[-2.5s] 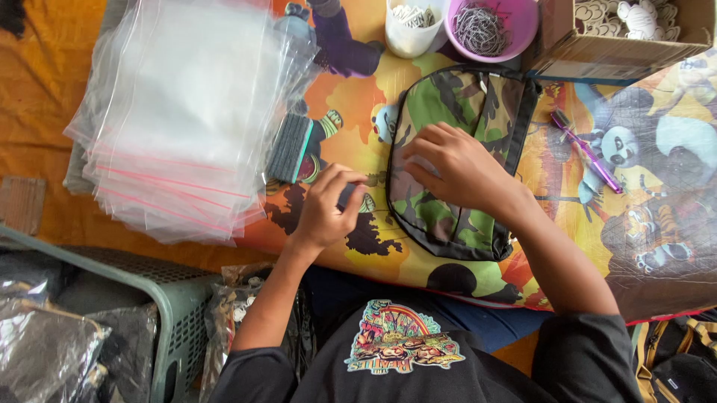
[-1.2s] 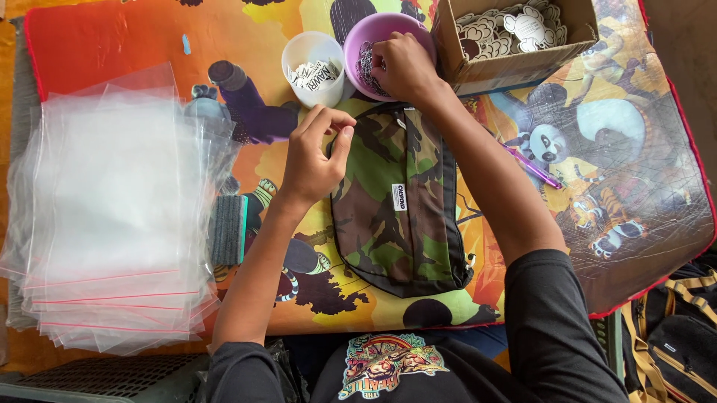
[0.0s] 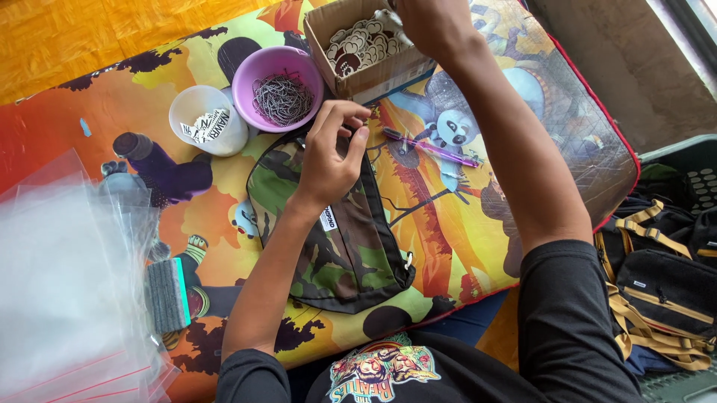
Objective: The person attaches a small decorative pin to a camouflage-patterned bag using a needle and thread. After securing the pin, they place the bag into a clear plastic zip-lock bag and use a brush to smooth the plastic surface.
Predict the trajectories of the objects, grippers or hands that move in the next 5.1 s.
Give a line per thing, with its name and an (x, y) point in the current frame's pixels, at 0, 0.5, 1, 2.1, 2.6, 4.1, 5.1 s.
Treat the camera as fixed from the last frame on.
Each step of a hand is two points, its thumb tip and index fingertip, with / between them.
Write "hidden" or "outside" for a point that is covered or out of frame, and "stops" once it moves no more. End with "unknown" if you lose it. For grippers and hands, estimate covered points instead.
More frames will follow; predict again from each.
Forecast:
skull-and-crossbones tag: (391, 19) (377, 235) (380, 272) (387, 269) (385, 268) (380, 271) (371, 271)
small metal ball chain: hidden hidden (406, 267) (412, 264) (408, 265) (399, 266) (391, 269)
left hand: (364, 127)/(368, 114) (370, 225)/(360, 216) (366, 264)/(365, 259) (371, 262)/(366, 259) (371, 261)/(367, 257) (365, 265)/(360, 262) (363, 267)/(349, 273)
right hand: (388, 18)/(400, 2) (393, 217)/(400, 233) (413, 271)/(407, 262) (418, 271)/(410, 268) (413, 269)/(404, 268) (402, 269)/(398, 268) (390, 271)/(389, 265)

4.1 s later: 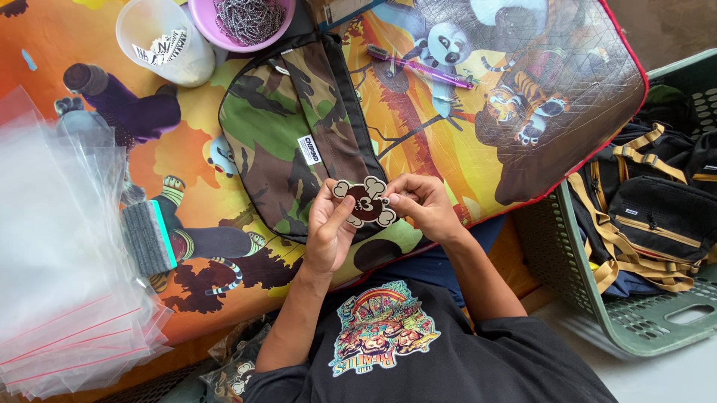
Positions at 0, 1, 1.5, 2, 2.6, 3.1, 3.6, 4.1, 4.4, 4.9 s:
skull-and-crossbones tag: (365, 203) (356, 202) (348, 202) (348, 200) (353, 201) (358, 200) (364, 199) (358, 197) stops
left hand: (349, 196)/(344, 195) (346, 198)/(332, 205) (337, 199)/(319, 192) (339, 201)/(338, 180) (362, 199)/(357, 197) (385, 200)/(378, 198) (391, 197)/(390, 194) (394, 198)/(395, 195) (394, 198)/(395, 196) (390, 201)/(389, 201)
right hand: (389, 200)/(384, 200) (376, 201)/(373, 193) (394, 178)/(394, 176) (388, 187)/(391, 182) (389, 194)/(388, 183) (394, 189)/(393, 178) (395, 191)/(400, 193) (401, 200)/(409, 197) (402, 198)/(410, 197) (398, 191)/(407, 192)

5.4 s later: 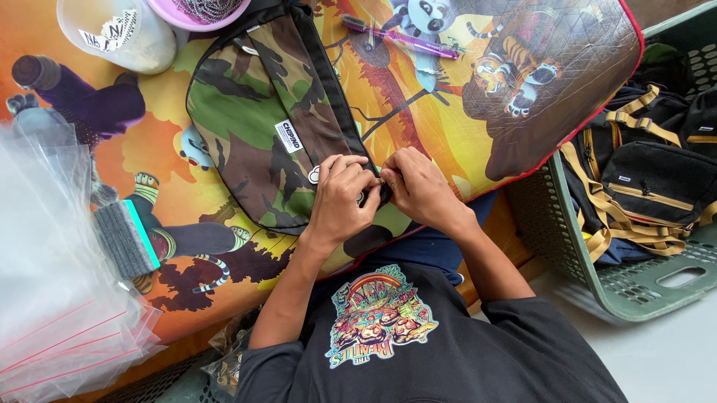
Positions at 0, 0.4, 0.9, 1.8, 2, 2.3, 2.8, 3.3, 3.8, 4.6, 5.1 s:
left hand: (377, 187)/(375, 187) (379, 187)/(376, 184) (381, 181)/(372, 183) (380, 188)/(374, 186) (379, 184)/(374, 185) (377, 184)/(374, 184) (377, 187)/(373, 187) (366, 182)/(372, 182) (371, 177)/(380, 170) (378, 176)/(376, 177) (379, 176)/(376, 179)

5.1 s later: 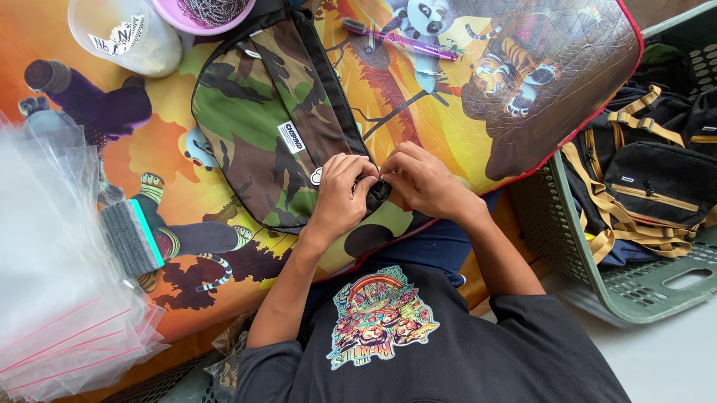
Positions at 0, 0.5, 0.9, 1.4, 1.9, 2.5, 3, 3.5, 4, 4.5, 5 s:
small metal ball chain: (380, 175) (381, 176) (384, 176) (383, 177) (366, 162) (359, 162) (365, 170) (368, 168) (365, 167) (362, 175) (364, 175)
left hand: (379, 175)/(376, 178) (379, 183)/(374, 183) (381, 182)/(374, 184) (381, 182)/(378, 183) (332, 161)/(364, 154) (332, 162)/(358, 150) (363, 177)/(362, 171) (364, 175)/(364, 176) stops
right hand: (386, 176)/(388, 175) (384, 177)/(388, 176) (389, 182)/(397, 182) (389, 184)/(393, 184) (372, 183)/(368, 178) (356, 179)/(355, 176) (369, 171)/(367, 167) (377, 167)/(370, 159) (366, 167)/(366, 161) (368, 172)/(365, 172) (367, 179)/(366, 176)

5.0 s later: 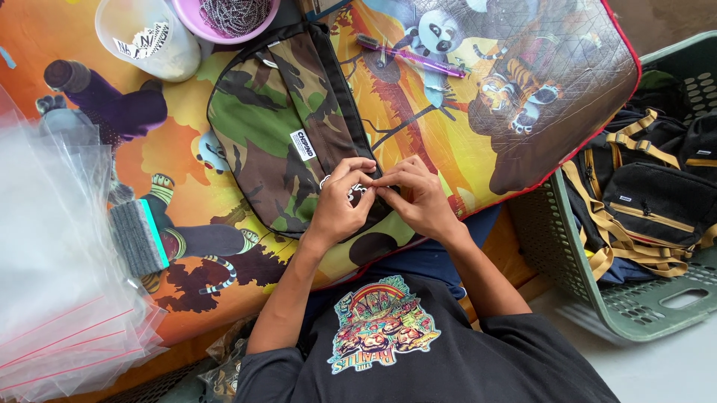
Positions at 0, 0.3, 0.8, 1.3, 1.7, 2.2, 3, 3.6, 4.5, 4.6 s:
right hand: (376, 189)/(375, 186) (377, 185)/(373, 186) (375, 180)/(375, 180) (381, 182)/(384, 183) (385, 179)/(380, 182) (382, 187)/(382, 193) (378, 181)/(385, 184) (382, 182)/(390, 184) (378, 181)/(385, 187) (377, 181)/(383, 188)

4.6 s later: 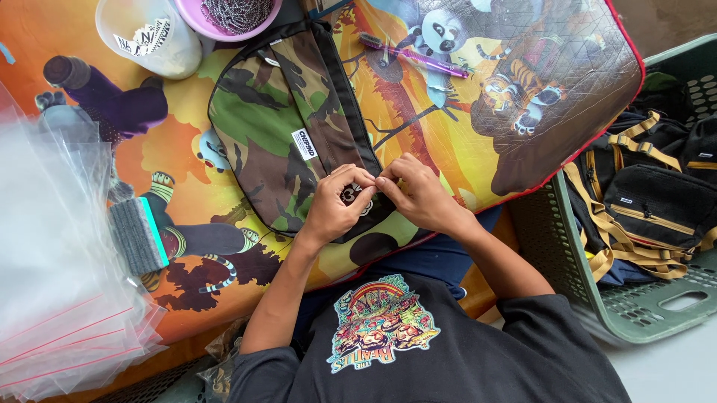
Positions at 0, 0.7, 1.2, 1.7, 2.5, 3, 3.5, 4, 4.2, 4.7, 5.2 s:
right hand: (380, 181)/(386, 188) (382, 184)/(383, 184) (389, 183)/(381, 190) (385, 188)/(385, 184) (386, 183)/(385, 183) (385, 181)/(386, 185) (395, 180)/(394, 182) (392, 172)/(390, 169) (395, 186)/(399, 177) (388, 179)/(387, 175) (382, 181)/(381, 177)

